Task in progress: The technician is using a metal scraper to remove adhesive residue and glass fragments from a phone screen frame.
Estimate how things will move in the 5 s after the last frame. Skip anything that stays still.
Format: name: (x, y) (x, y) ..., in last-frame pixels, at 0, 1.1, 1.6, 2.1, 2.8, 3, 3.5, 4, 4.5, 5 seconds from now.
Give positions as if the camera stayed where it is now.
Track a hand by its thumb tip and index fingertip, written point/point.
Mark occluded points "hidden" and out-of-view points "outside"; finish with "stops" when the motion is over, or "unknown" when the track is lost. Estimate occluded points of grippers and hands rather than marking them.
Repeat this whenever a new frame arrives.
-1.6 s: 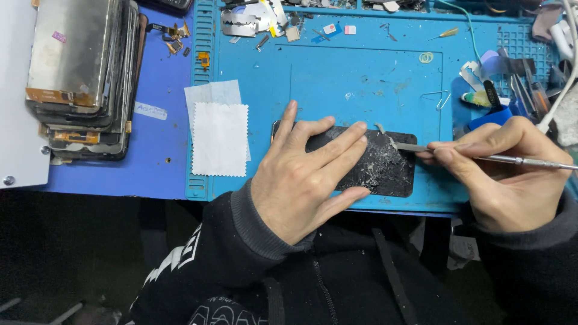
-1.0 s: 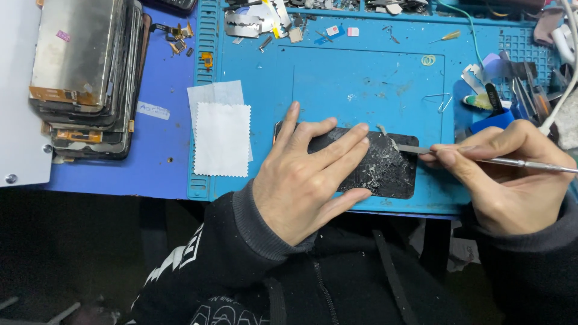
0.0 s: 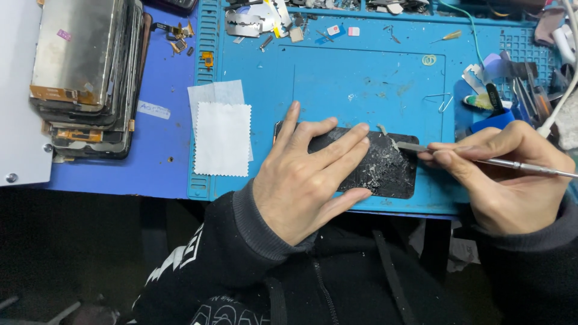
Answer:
metal scraper: (507, 163) (511, 161) (514, 161) (513, 161) (518, 159) (510, 161) (518, 156) (516, 153) (519, 153) (518, 158)
right hand: (448, 148)/(474, 157) (449, 145)/(474, 154) (453, 142)/(481, 154) (443, 149)/(465, 159) (448, 147)/(469, 158) (445, 149)/(461, 155) (449, 143)/(467, 152) (447, 142)/(464, 150) (453, 141)/(481, 154) (450, 145)/(468, 156)

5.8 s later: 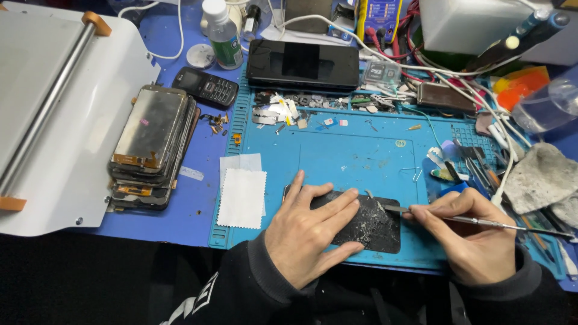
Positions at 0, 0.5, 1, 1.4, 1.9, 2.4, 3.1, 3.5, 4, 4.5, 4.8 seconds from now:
metal scraper: (475, 221) (471, 224) (462, 225) stops
right hand: (423, 213)/(444, 222) (422, 213)/(441, 224) (415, 214)/(435, 219) (418, 213)/(437, 218) (414, 212)/(433, 217) (418, 211)/(438, 217) (417, 212)/(435, 217) (421, 211)/(438, 217) (420, 210)/(436, 216) stops

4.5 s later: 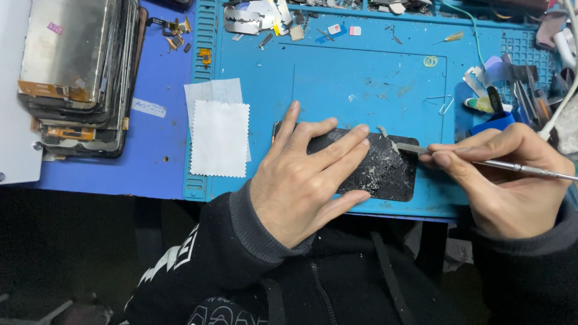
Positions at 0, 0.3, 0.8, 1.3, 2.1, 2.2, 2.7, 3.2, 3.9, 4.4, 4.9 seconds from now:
metal scraper: (509, 166) (509, 168) (508, 167) (511, 167) (504, 168) (504, 170) (505, 171) (507, 167) (505, 167) (529, 148) (515, 141)
right hand: (445, 148)/(469, 155) (446, 149)/(469, 158) (446, 151)/(469, 158) (447, 149)/(470, 156) (446, 155)/(470, 162) (445, 157)/(469, 165) (444, 156)/(469, 166) (442, 151)/(467, 161) (444, 153)/(467, 161) (457, 146)/(481, 129) (448, 147)/(465, 135)

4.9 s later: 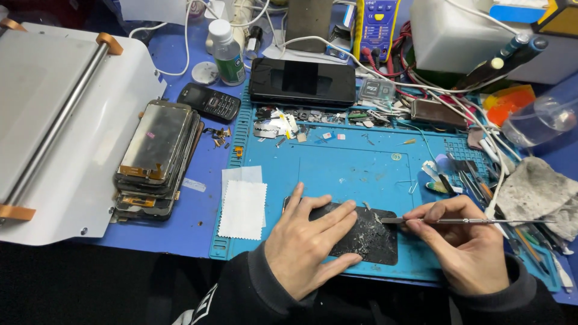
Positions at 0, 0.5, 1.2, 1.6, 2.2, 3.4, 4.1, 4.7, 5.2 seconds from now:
metal scraper: (468, 221) (468, 221) (471, 220) (468, 229) (462, 231) (465, 237) (474, 229) (473, 234) (465, 236)
left hand: (355, 263)/(352, 216) (356, 262)/(353, 216) (356, 267)/(354, 221) (359, 273)/(353, 223) stops
right hand: (420, 226)/(431, 217) (421, 225)/(424, 216) (415, 223)/(432, 225) (418, 223)/(439, 225) (412, 223)/(431, 226) (416, 230)/(433, 237) (419, 225)/(431, 229) (419, 229)/(429, 230) (413, 234)/(422, 235)

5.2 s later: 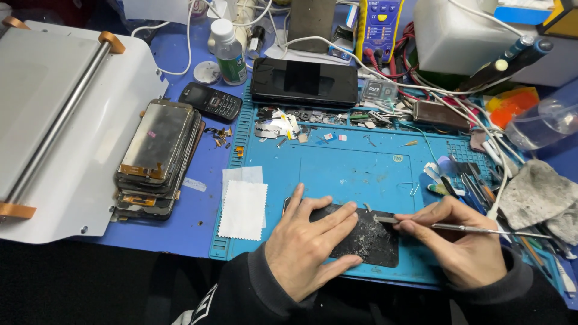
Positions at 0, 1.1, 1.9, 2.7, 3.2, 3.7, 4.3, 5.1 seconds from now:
right hand: (411, 226)/(420, 227) (408, 227)/(424, 230) (413, 220)/(432, 219) (412, 223)/(431, 222) (411, 224)/(429, 225) (416, 217)/(435, 218) stops

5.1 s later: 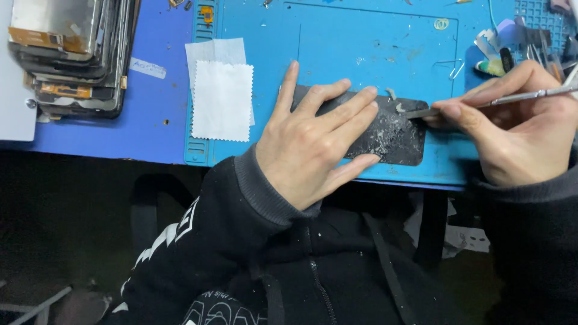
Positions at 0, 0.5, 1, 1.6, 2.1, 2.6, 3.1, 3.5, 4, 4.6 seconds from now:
metal scraper: (526, 96) (525, 93) (527, 88) (517, 99) (542, 94) (528, 100) (528, 105) (534, 107) (547, 116) (530, 121)
right hand: (450, 102)/(479, 98) (456, 104)/(482, 98) (446, 104)/(464, 100) (441, 111)/(462, 107) (453, 105)/(476, 105) (452, 105)/(480, 111) (450, 109)/(481, 116) (454, 106)/(483, 112) (467, 108)/(495, 105) (459, 115)/(486, 110)

